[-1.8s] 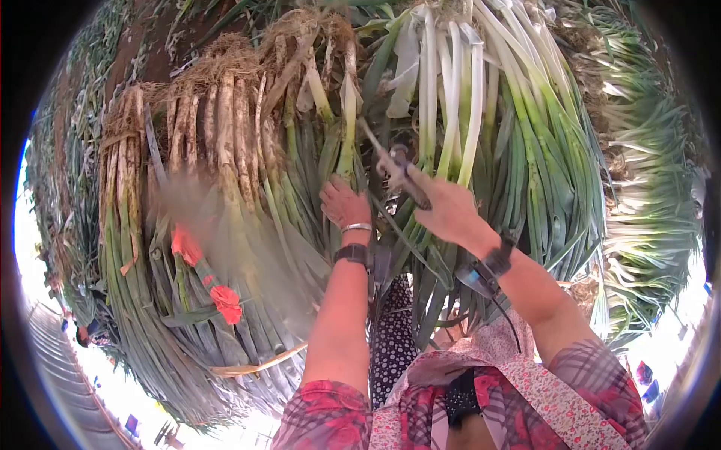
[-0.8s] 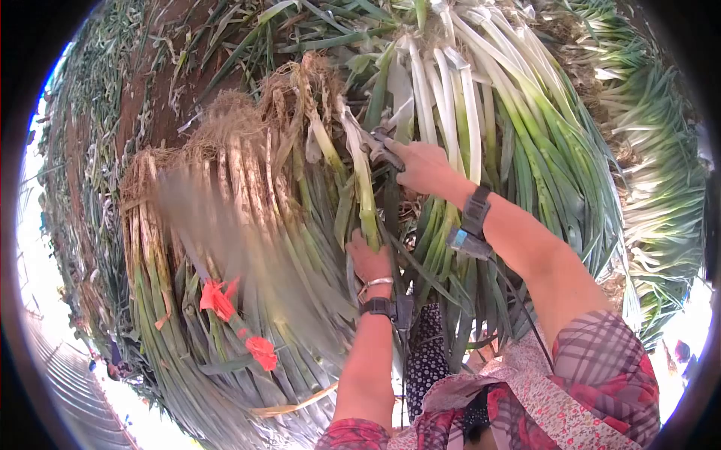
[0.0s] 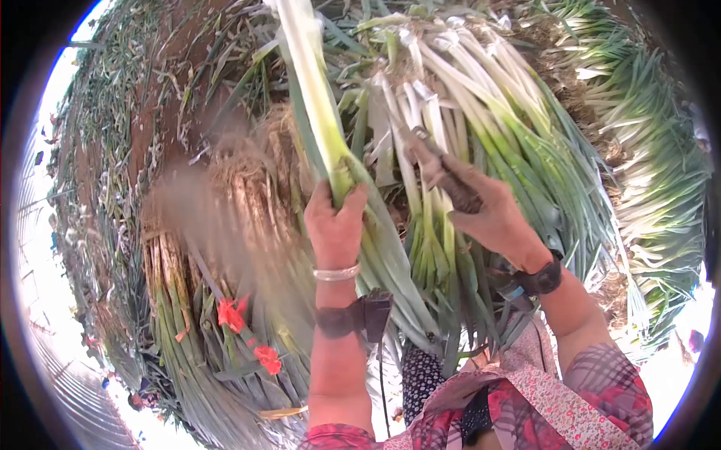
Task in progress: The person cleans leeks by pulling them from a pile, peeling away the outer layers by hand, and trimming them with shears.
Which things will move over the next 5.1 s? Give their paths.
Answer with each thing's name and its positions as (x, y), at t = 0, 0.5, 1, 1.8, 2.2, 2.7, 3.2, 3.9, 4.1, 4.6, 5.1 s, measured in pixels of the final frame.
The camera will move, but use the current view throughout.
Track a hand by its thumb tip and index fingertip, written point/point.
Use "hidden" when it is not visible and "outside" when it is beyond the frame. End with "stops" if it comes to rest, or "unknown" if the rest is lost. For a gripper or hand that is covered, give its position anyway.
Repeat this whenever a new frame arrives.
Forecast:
metal shears with dark handle: (439, 172) (459, 217) (375, 244) (363, 169) (384, 239) (377, 234) (365, 199) (361, 198) (360, 204) (546, 123) (377, 252)
thick leek: (336, 163) (471, 171) (471, 171) (471, 171) (471, 171) (471, 171) (471, 171) (471, 171) (471, 171) hidden hidden
leek with pale stalk: (328, 201) (328, 201) (334, 203) (355, 202) (349, 202) (344, 206) (344, 227) (350, 250) (350, 250) (441, 115) (467, 162)
slender leek: hidden hidden hidden (317, 215) (317, 215) (317, 215) (317, 215) (317, 215) (317, 215) (317, 215) (325, 228)
left hand: (358, 180)/(353, 182) (504, 275)/(499, 258) (346, 219)/(332, 219) (363, 222)/(354, 224) (344, 219)/(337, 217) (358, 224)/(343, 221) (350, 241)/(338, 235) (361, 267)/(346, 259) (362, 269)/(350, 260) (462, 115)/(449, 99) (336, 240)/(324, 238)
right hand: (458, 218)/(449, 163) (484, 239)/(469, 194) (404, 263)/(385, 235) (389, 197)/(377, 164) (413, 264)/(396, 235) (404, 260)/(388, 229) (389, 226)/(378, 193) (383, 223)/(370, 192) (386, 227)/(372, 196) (539, 152)/(540, 102) (402, 275)/(384, 243)

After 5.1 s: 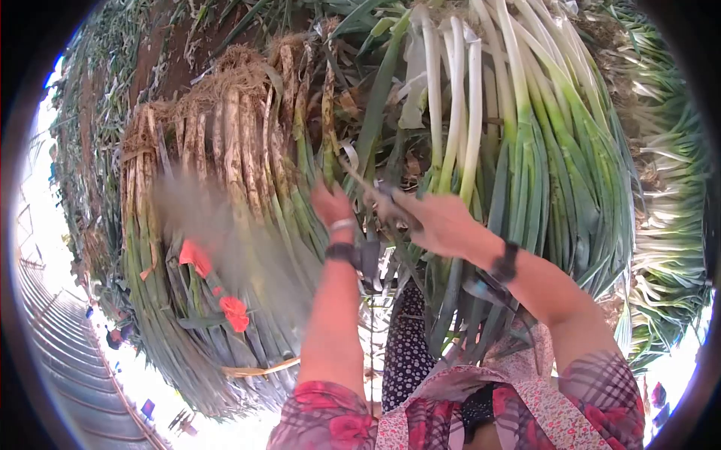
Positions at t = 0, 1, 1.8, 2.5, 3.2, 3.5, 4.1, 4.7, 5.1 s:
metal shears with dark handle: (389, 205) (479, 244) (412, 262) (374, 160) (395, 159) (629, 165) (328, 249) (304, 294) (289, 251)
slender leek: (328, 163) (244, 136) (369, 212) (372, 217) (383, 222) (537, 136) hidden hidden hidden
large leek with broad leaves: hidden hidden hidden hidden hidden (241, 226) (245, 228) (251, 238) (271, 256)
left hand: (338, 181)/(324, 176) (270, 158)/(276, 143) (388, 237)/(372, 214) (392, 241)/(377, 218) (398, 249)/(387, 217) (542, 184)/(511, 138) (263, 242)/(234, 238) (269, 255)/(246, 253) (298, 278)/(271, 271)
right hand: (414, 240)/(399, 196) (495, 295)/(494, 237) (438, 299)/(426, 257) (398, 193)/(390, 149) (421, 195)/(410, 150) (605, 185)/(619, 129) (363, 297)/(340, 250) (336, 324)/(314, 279) (316, 282)/(305, 241)

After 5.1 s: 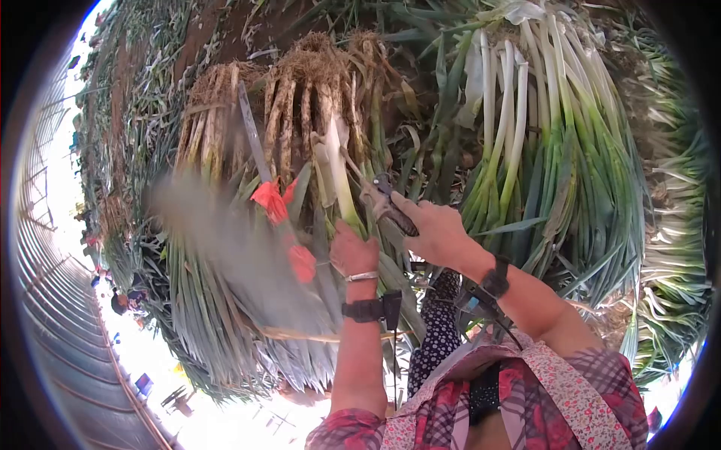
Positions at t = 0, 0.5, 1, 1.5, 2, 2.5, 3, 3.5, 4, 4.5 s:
metal shears with dark handle: (383, 200) (372, 159) (503, 130) (555, 185) (397, 283) (377, 270) (375, 268) (351, 191) (356, 197) (350, 161)
large leek with broad leaves: (348, 214) (355, 217) (435, 175) (532, 139) stops
long thin leek: hidden hidden hidden (327, 195) (329, 227) (324, 226) (329, 236) (336, 242) (339, 251) (360, 254)
left hand: (369, 237)/(345, 228) (379, 243)/(358, 231) (480, 223)/(450, 176) (496, 193)/(478, 175) (342, 245)/(322, 244) (345, 247)/(322, 241) (347, 257)/(330, 249) (357, 266)/(339, 254) (363, 279)/(360, 263) (373, 282)/(361, 253)
right hand: (403, 229)/(398, 194) (396, 191)/(384, 149) (521, 184)/(519, 129) (562, 218)/(565, 176) (426, 306)/(404, 266) (401, 296)/(377, 256) (405, 299)/(386, 257) (377, 223)/(364, 180) (385, 230)/(371, 189) (377, 191)/(363, 152)

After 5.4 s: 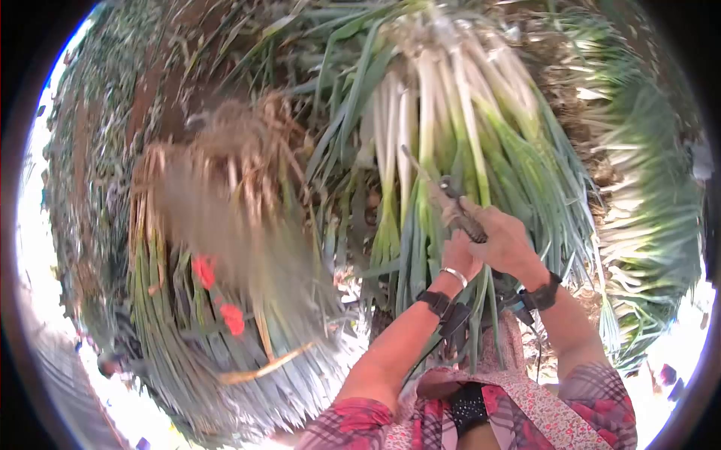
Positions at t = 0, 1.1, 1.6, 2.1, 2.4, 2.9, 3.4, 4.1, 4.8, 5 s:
metal shears with dark handle: (451, 207) (295, 308) (290, 297) (270, 234) (268, 234) (429, 175) (432, 136) (419, 150) (407, 162) (407, 162)
long thin leek: (481, 186) (463, 148) stops
leek with long white stalk: hidden (253, 260) (255, 260) (264, 273) (250, 290) (331, 166) (455, 135) (440, 139) stops
loose leek leaf scraps: hidden hidden hidden hidden hidden hidden hidden (340, 186) (348, 174) (336, 183)
left hand: (476, 249)/(470, 227) (278, 283)/(253, 275) (264, 270)/(248, 265) (284, 288)/(281, 282) (263, 298)/(274, 289) (343, 172)/(359, 157) (470, 198)/(445, 171) (477, 193)/(445, 167) (362, 178)/(337, 169) (359, 187)/(347, 182)
right hand: (472, 241)/(468, 199) (321, 332)/(298, 299) (309, 316)/(294, 288) (291, 258)/(277, 224) (290, 259)/(277, 223) (434, 212)/(439, 161) (447, 165)/(441, 141) (348, 23)/(349, 7) (435, 184)/(412, 154) (436, 183)/(413, 153)

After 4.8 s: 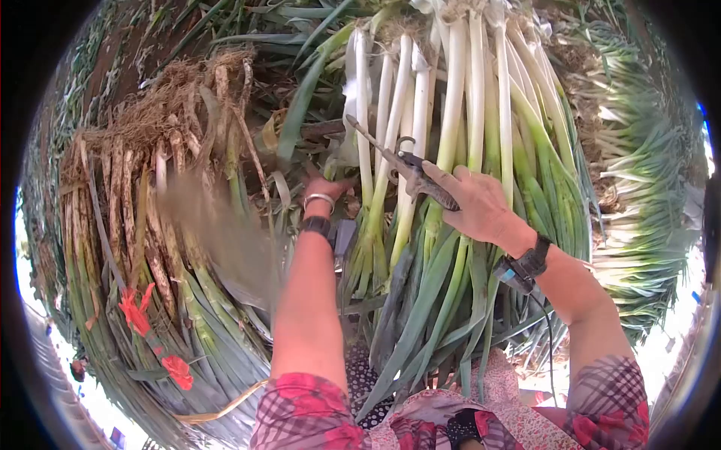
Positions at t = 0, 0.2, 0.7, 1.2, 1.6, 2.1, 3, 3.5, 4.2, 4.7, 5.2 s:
metal shears with dark handle: (417, 174) (416, 175) (415, 173) (414, 173) (415, 175) (418, 175) (444, 156) (464, 146) (567, 183) (608, 172) (591, 116)
bunch of peeled leeks: (385, 219) (385, 219) (385, 219) (385, 219) (385, 219) (385, 219) (398, 223) (402, 220) (404, 213) (398, 199) (391, 198)
loose leek leaf scraps: (321, 169) (304, 179) (212, 49) hidden hidden hidden hidden hidden hidden hidden hidden
peeled outer leek leaf: (301, 101) (301, 101) hidden hidden hidden (302, 70) hidden hidden hidden hidden hidden
left hand: (339, 176)/(307, 159) (335, 188)/(319, 178) (236, 51)/(200, 41) (291, 213)/(275, 201) (266, 35)/(226, 41) (249, 29)/(244, 27) (386, 225)/(380, 204) (421, 239)/(375, 222) (440, 234)/(381, 205) (444, 234)/(397, 192) (440, 233)/(391, 195)
right hand: (451, 211)/(428, 165) (453, 211)/(429, 164) (447, 210)/(428, 166) (447, 208)/(428, 166) (451, 208)/(432, 164) (450, 211)/(429, 166) (467, 207)/(461, 148) (485, 194)/(484, 139) (575, 232)/(584, 176) (610, 208)/(610, 170) (595, 144)/(592, 113)

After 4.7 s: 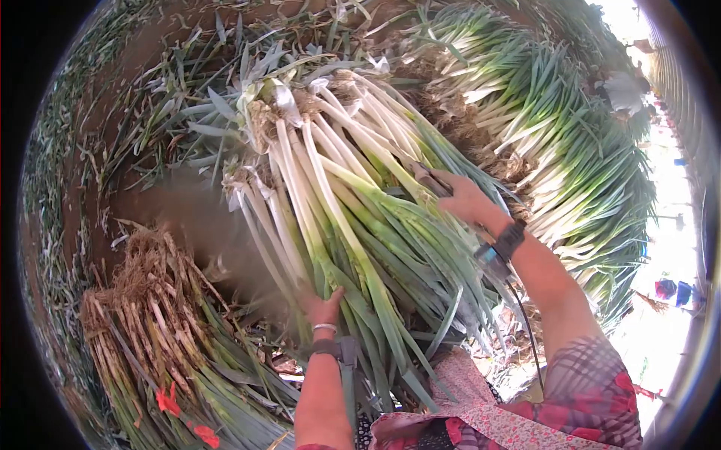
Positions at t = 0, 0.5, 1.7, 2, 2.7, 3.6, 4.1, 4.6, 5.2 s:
metal shears with dark handle: (427, 178) (403, 139) (267, 377) (262, 387) (284, 377) (265, 384) (221, 326) (217, 313) (291, 293)
leek with curved stalk: hidden hidden (215, 328) (215, 328) (254, 329) (241, 349) (245, 348) (261, 343) (205, 323)
left hand: (341, 290)/(296, 277) (339, 291)/(295, 280) (242, 369)/(221, 369) (220, 367)/(201, 371) (275, 349)/(262, 350) (254, 369)/(240, 361) (252, 372)/(244, 362) (276, 356)/(263, 352) (216, 339)/(208, 325)
right hand: (441, 205)/(433, 172) (414, 160)/(408, 133) (298, 387)/(265, 367) (291, 396)/(261, 374) (305, 387)/(286, 363) (292, 401)/(269, 375) (246, 341)/(225, 315) (240, 332)/(221, 304) (308, 324)/(292, 279)

